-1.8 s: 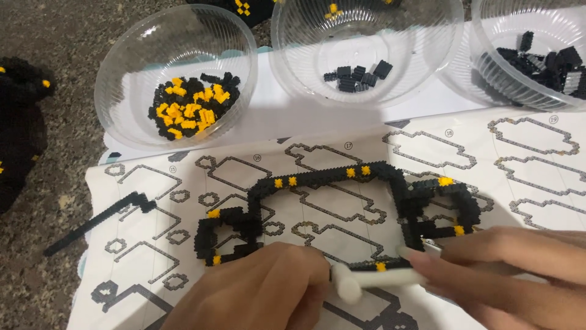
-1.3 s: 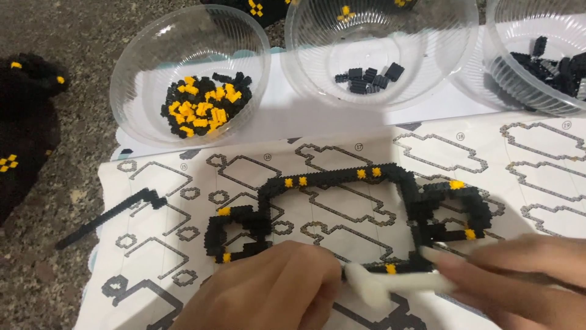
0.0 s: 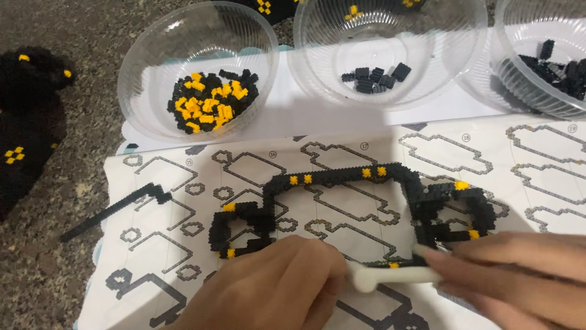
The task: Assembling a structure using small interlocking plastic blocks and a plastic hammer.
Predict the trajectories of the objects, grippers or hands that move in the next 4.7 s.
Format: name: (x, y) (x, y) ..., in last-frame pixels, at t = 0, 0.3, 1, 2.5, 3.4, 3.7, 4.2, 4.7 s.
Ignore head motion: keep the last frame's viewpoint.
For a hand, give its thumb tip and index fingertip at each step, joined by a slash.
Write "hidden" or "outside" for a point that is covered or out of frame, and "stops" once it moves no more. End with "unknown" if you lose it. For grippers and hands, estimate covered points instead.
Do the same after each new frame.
white plastic hammer: hidden (429, 288) (417, 288) (400, 275) (409, 288) (417, 274) (455, 243) (467, 246)
black and yellow block frame with two side loops: (348, 221) (347, 223) (345, 225) (344, 224) (340, 227) (328, 234) (312, 242) (318, 242)
left hand: (328, 268)/(327, 298) (316, 268)/(321, 299) (315, 274)/(319, 303) (330, 268)/(333, 283) (317, 263)/(313, 277) (312, 284)/(312, 264) (303, 291)/(306, 267) (303, 288)/(309, 267)

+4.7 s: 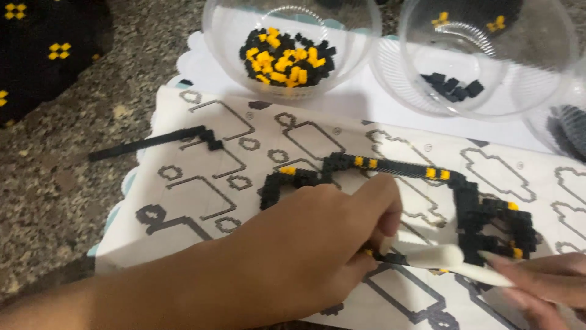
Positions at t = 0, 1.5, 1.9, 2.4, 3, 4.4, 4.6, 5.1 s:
white plastic hammer: (462, 266) outside (548, 223) (530, 219) (557, 195) (528, 214) (531, 216) (536, 213)
black and yellow block frame with two side loops: (394, 216) (455, 228) (462, 226) (464, 227) (402, 227) (387, 220) stops
left hand: (365, 258)/(381, 237) (464, 264)/(480, 206) (469, 259)/(476, 211) (476, 260)/(484, 215) (427, 274)/(426, 262) (379, 263)/(416, 249) stops
right hand: (527, 300)/(502, 264) outside outside outside/(574, 218) outside (580, 243)/(547, 221) (576, 245)/(548, 226) outside/(556, 220)

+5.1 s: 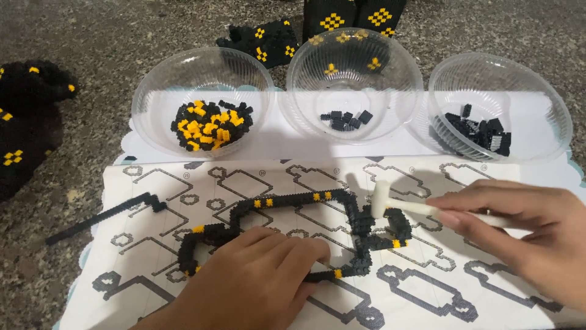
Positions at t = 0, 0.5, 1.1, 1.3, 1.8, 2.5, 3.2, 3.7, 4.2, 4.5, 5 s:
white plastic hammer: (412, 207) (426, 235) (420, 213) (423, 199) (407, 223) (443, 171) (455, 163) (458, 161) (419, 196) (422, 192) (411, 204)
black and yellow block frame with two side loops: (298, 238) (297, 238) (300, 234) (306, 220) (305, 220) (303, 217) (304, 202) (298, 197) (306, 215) stops
left hand: (299, 274)/(319, 257) (303, 276)/(318, 257) (309, 286)/(317, 250) (314, 254)/(316, 225) (311, 248)/(315, 217) (306, 239)/(307, 208) (295, 220)/(291, 181) (296, 223)/(301, 188) (315, 243)/(318, 207) (314, 241)/(313, 205) (319, 246)/(317, 206)
right hand: (449, 218)/(426, 210) (457, 240)/(433, 230) (463, 220)/(436, 204) (478, 213)/(443, 197) (467, 237)/(429, 214) (498, 199)/(467, 174) (510, 195)/(477, 168) (511, 191)/(478, 165) (479, 226)/(449, 201) (481, 220)/(453, 198) (465, 231)/(443, 204)

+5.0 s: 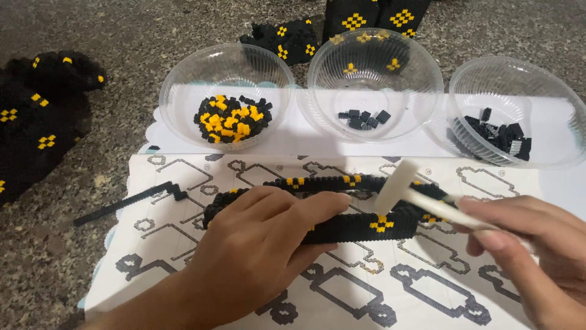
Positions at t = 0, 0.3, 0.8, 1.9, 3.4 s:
white plastic hammer: (428, 204) (430, 207) (440, 189) outside (584, 98)
black and yellow block frame with two side loops: (330, 211) (332, 214) (342, 226) (342, 231) (311, 229)
left hand: (338, 239)/(338, 199) (338, 238)/(341, 203) (344, 276)/(346, 235) (341, 274)/(351, 259) (303, 263)/(310, 241)
right hand: (483, 232)/(461, 205) (488, 238)/(463, 212) (500, 216)/(477, 195) outside outside

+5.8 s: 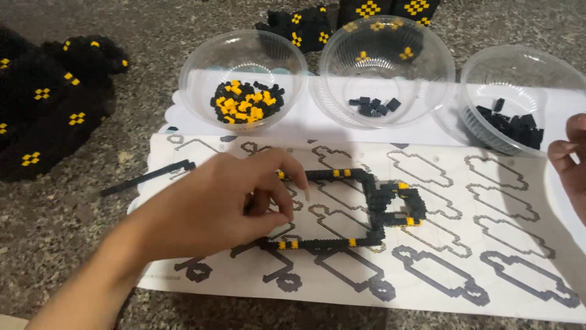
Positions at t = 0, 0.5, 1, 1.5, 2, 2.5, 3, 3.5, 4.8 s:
white plastic hammer: hidden outside outside outside outside outside (422, 151) (390, 198) (345, 218)
left hand: (282, 223)/(300, 196) (297, 235)/(311, 205) (327, 249)/(330, 230) (388, 79)/(388, 71) (366, 60)/(385, 72) (289, 117)/(292, 98) (285, 216)/(295, 203) (283, 238)/(286, 234) (279, 243)/(286, 232)

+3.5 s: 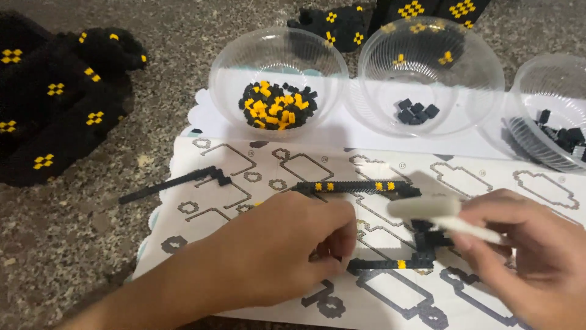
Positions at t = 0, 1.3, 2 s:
white plastic hammer: (449, 221) (403, 243) (390, 256)
right hand: (460, 246)/(455, 219) (430, 250)/(419, 239) (425, 259)/(411, 245)

